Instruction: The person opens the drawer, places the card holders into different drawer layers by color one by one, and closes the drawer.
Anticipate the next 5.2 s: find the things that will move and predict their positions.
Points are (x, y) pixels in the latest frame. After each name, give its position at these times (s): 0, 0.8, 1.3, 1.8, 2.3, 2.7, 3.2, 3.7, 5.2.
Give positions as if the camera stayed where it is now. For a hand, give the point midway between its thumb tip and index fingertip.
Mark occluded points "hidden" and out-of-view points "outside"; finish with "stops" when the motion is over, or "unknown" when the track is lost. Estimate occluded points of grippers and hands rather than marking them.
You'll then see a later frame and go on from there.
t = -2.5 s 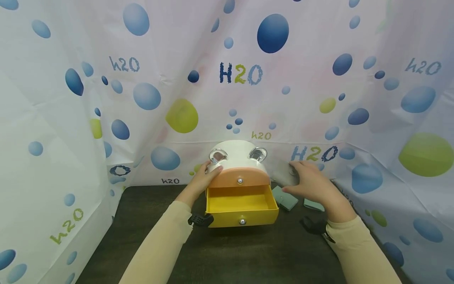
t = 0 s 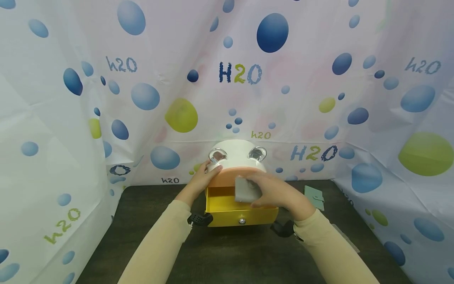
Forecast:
gray card holder: (248, 189) (242, 203) stops
right hand: (245, 192) (244, 193) (248, 192) (252, 191) (263, 191) (274, 192) (287, 194) (300, 198) (326, 213)

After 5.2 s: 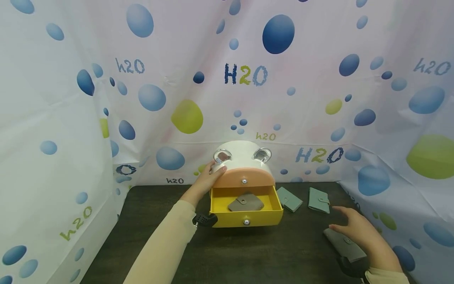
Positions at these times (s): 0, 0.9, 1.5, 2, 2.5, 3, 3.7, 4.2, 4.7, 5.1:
gray card holder: (344, 245) (344, 245) hidden hidden (337, 242) (336, 239) (329, 224) (326, 215) (323, 207) (318, 201)
right hand: (331, 217) (338, 231) unknown

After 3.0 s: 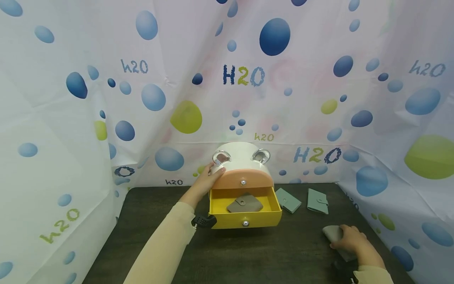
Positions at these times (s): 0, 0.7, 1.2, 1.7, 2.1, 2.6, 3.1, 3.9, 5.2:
gray card holder: (338, 240) (332, 225) (329, 216) (326, 207) (321, 201) (309, 192) (296, 185) (277, 183) (254, 188)
right hand: (338, 237) (335, 227) (332, 218) (328, 209) (322, 202) (310, 193) (297, 185) (277, 183) (253, 190)

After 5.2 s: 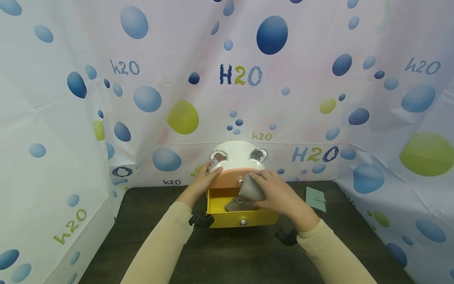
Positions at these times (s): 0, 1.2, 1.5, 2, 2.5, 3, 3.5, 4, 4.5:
gray card holder: (252, 188) (253, 202) stops
right hand: (251, 190) (249, 192) (249, 193) (251, 194) (250, 198) (250, 206) (249, 212) (247, 219) (244, 225)

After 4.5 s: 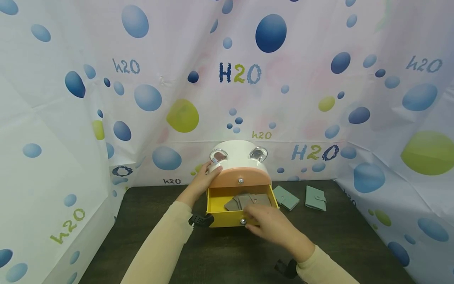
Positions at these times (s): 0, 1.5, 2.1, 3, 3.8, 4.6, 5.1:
yellow drawer: (243, 211) (242, 210) (242, 207) (240, 200) (240, 197) stops
right hand: (244, 223) (242, 227) (241, 221) (240, 209) (240, 204) (239, 200) unknown

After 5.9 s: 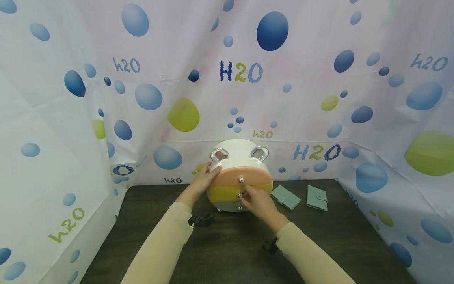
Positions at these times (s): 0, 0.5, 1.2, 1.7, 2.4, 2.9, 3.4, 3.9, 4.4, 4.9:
right hand: (240, 198) (240, 198) (244, 205) (241, 208) (238, 210) stops

